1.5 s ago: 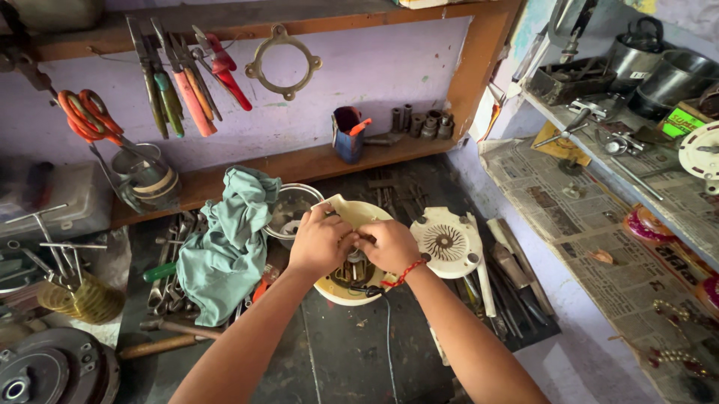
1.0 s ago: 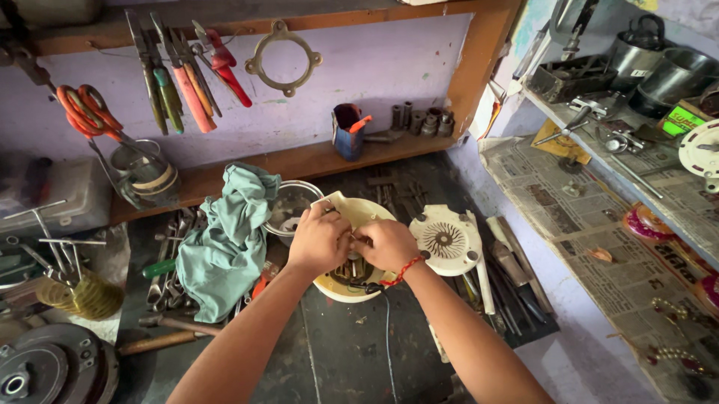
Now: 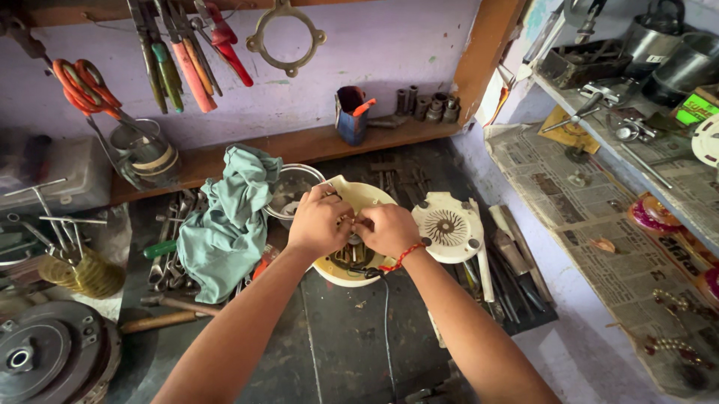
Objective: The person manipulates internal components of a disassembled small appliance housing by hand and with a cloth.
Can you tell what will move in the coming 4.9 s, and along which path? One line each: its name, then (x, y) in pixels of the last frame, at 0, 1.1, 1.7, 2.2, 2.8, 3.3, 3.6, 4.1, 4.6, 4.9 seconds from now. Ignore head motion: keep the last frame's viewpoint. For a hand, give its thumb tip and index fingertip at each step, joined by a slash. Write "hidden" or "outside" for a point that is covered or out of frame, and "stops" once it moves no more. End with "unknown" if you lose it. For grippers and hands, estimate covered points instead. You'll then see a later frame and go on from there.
left hand: (347, 224)/(347, 217) (346, 223)/(348, 214) (344, 225)/(349, 218) (335, 202)/(337, 194) (348, 223)/(352, 211) (347, 220)/(348, 209) (336, 226)/(342, 227) (342, 229)/(348, 225) (345, 225)/(350, 219) (349, 225)/(348, 220)

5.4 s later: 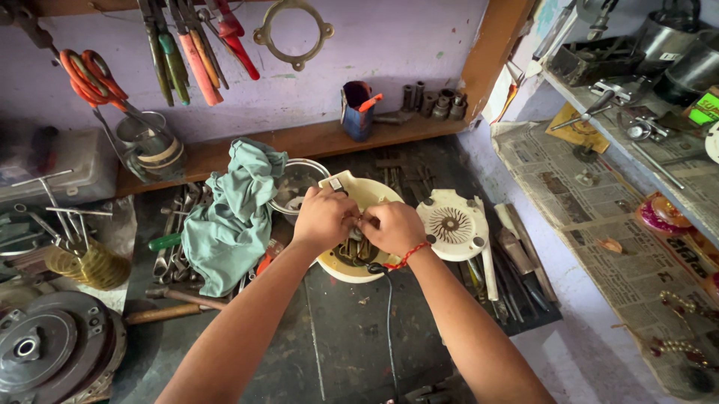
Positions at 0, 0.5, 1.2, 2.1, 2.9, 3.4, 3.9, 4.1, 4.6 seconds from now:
right hand: (358, 223)/(366, 224) (356, 223)/(367, 217) (358, 223)/(364, 223) (357, 233)/(370, 230) (363, 225)/(369, 223) (366, 216)/(371, 214) (366, 210)/(369, 209) (364, 214)/(368, 211) (360, 225)/(366, 220)

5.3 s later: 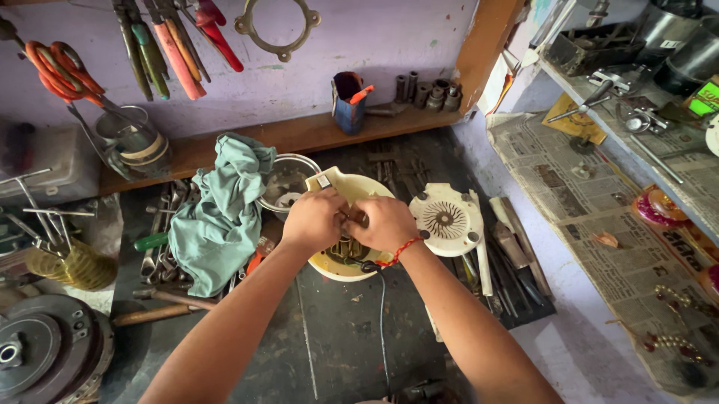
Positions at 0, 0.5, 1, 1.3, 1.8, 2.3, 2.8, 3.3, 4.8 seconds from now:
left hand: (337, 219)/(342, 213) (341, 224)/(342, 217) (339, 222)/(343, 216) (338, 248)/(341, 243) (329, 242)/(330, 231) (342, 236)/(338, 228) (346, 232)/(341, 227) (346, 235)/(341, 214) (343, 236)/(342, 215)
right hand: (347, 226)/(358, 220) (348, 224)/(354, 219) (356, 209)/(359, 204) (365, 214)/(359, 207) (367, 230)/(357, 208) (366, 233)/(353, 206) (364, 231)/(354, 204) (365, 229)/(358, 206) (364, 231)/(359, 200)

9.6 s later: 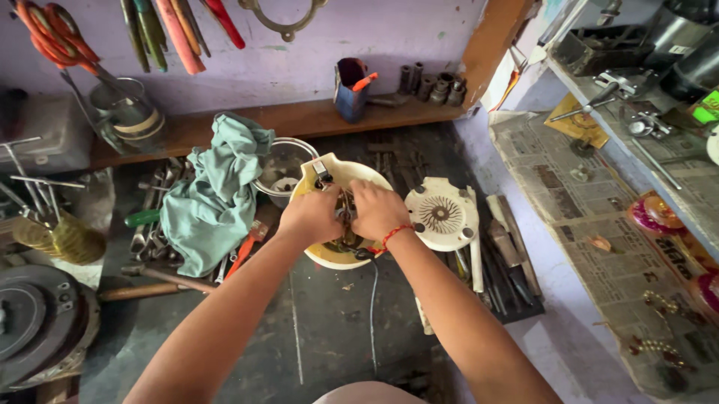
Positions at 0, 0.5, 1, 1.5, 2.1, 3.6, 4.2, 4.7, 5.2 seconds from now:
left hand: (338, 224)/(337, 199) (335, 222)/(335, 200) (336, 223)/(334, 199) (336, 224)/(334, 203) (335, 224)/(335, 200) (337, 224)/(337, 202) (335, 224)/(337, 202) (331, 205)/(332, 197) (345, 222)/(355, 184)

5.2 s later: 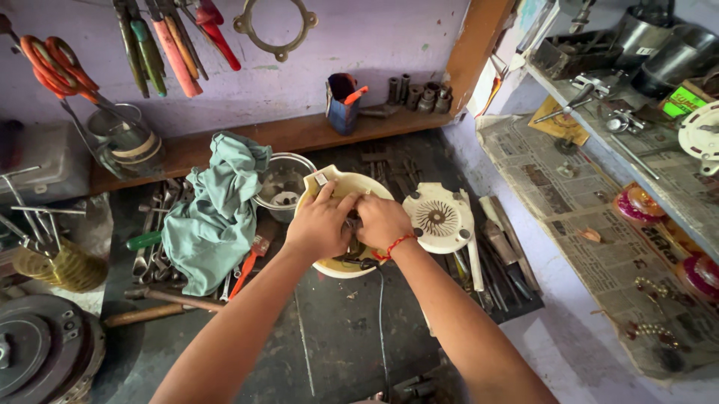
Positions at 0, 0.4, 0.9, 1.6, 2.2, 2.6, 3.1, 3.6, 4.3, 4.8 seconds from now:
left hand: (348, 230)/(356, 192) (342, 225)/(341, 211) (341, 233)/(343, 217) (339, 230)/(340, 217) (336, 237)/(337, 216) (335, 237)/(337, 219) (338, 238)/(336, 219) (336, 238)/(336, 219) (342, 227)/(344, 217) (343, 228)/(344, 217)
right hand: (362, 226)/(358, 208) (356, 224)/(351, 209) (351, 233)/(352, 211) (347, 231)/(346, 206) (346, 231)/(344, 206) (348, 225)/(348, 217) (349, 227)/(348, 219) (351, 222)/(347, 216) (355, 221)/(353, 216) (355, 220)/(354, 215)

